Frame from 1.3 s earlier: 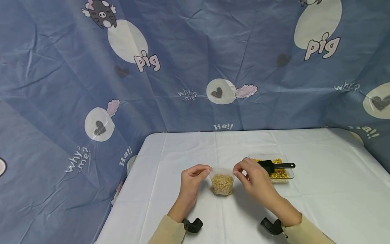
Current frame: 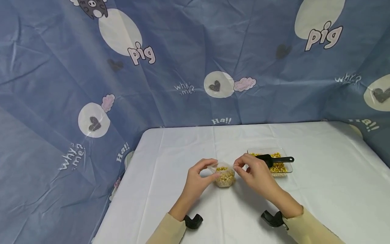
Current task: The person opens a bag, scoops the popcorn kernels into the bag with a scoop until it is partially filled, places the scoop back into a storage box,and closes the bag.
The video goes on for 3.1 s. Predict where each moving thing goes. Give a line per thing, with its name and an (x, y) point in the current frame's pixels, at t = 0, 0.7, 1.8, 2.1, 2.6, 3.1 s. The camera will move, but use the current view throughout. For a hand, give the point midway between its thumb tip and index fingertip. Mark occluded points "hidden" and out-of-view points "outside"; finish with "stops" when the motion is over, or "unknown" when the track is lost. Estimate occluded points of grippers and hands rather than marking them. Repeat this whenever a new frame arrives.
left hand: (214, 168) (228, 168) (223, 169) (219, 169) (209, 170) (207, 170)

